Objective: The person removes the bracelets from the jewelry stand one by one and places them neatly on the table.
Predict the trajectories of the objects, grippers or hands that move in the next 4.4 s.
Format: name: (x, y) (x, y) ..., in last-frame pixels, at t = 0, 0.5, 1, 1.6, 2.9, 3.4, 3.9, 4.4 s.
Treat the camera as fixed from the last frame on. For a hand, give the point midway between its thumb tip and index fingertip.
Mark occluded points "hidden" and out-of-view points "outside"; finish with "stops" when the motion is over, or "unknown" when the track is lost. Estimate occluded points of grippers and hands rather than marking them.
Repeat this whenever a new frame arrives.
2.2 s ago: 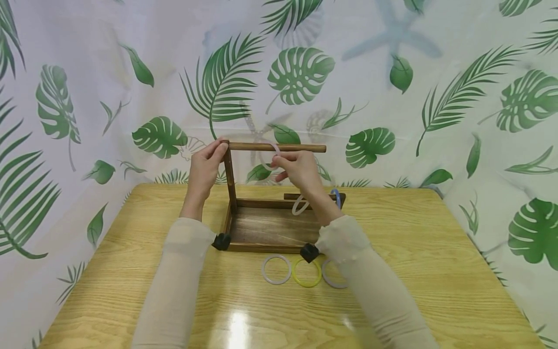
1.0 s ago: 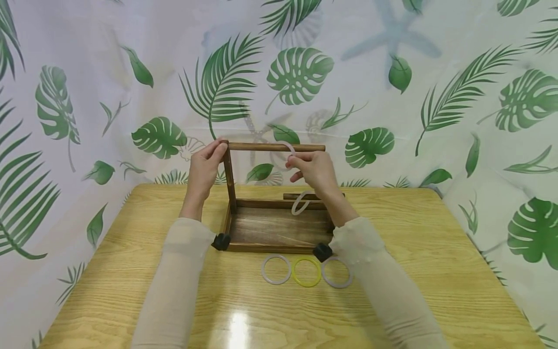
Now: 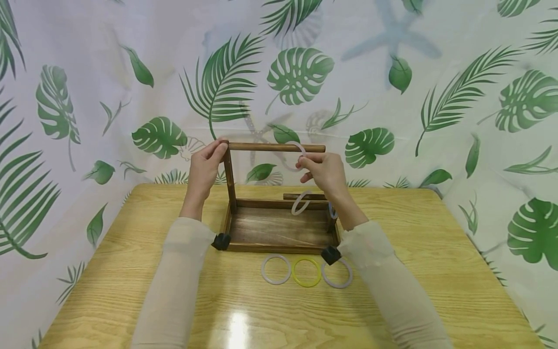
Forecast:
pale pink translucent bracelet: (294, 156) (297, 157) (300, 158) (305, 158) (326, 159) (338, 159) (353, 161) (369, 173)
right hand: (304, 160) (307, 160) (310, 160) (316, 159) (336, 158) (347, 158) (361, 164) (375, 174)

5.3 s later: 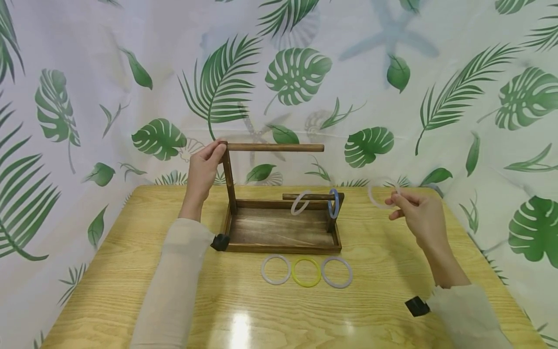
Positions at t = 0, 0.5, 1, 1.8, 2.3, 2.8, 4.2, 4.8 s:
pale pink translucent bracelet: (384, 193) (388, 198) (389, 205) (387, 217) (384, 222) (379, 228) (368, 247) (366, 251)
right hand: (390, 192) (394, 197) (396, 202) (394, 213) (390, 218) (385, 224) (375, 240) (374, 244)

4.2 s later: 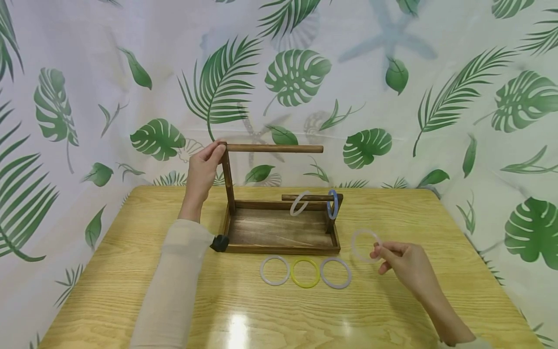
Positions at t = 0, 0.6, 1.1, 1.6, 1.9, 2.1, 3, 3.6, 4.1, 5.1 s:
pale pink translucent bracelet: (366, 247) (364, 252) (362, 255) (347, 260) (338, 262) (332, 263) (300, 266) (275, 268) (256, 267) (243, 272)
right hand: (374, 241) (372, 245) (370, 248) (358, 253) (349, 255) (344, 255) (315, 259) (291, 262) (273, 258) (261, 262)

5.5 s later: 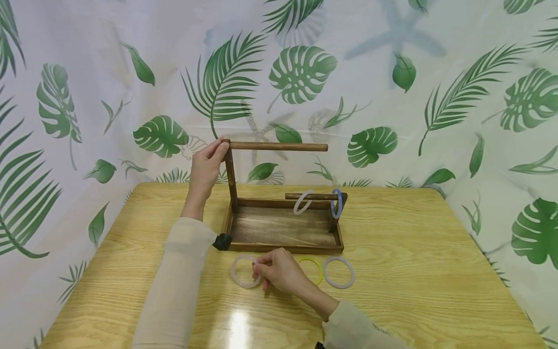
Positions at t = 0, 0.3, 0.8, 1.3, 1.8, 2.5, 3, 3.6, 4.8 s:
right hand: (264, 261) (265, 260) (267, 253) (267, 252) (268, 251) (270, 248) (277, 239) (284, 231) (308, 214)

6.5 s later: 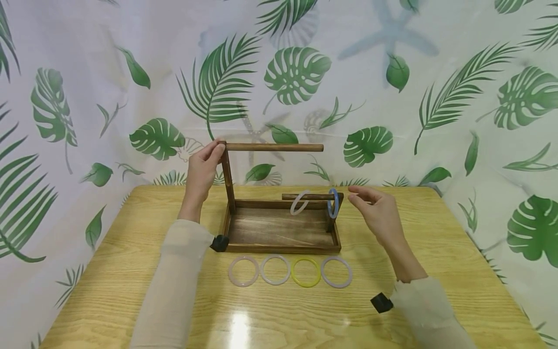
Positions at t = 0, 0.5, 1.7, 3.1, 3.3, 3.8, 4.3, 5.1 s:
left hand: (236, 144) (236, 144) (237, 144) (258, 176) (268, 185) (284, 197) (292, 204) (305, 204)

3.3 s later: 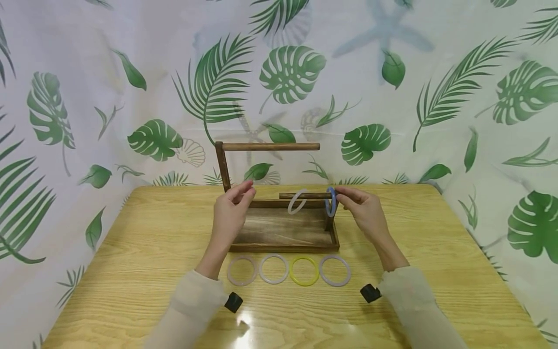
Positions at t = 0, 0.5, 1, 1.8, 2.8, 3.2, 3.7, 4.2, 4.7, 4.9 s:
left hand: (265, 185) (282, 196) (290, 203) (303, 203) (304, 202) (301, 203) (298, 202) (294, 202) stops

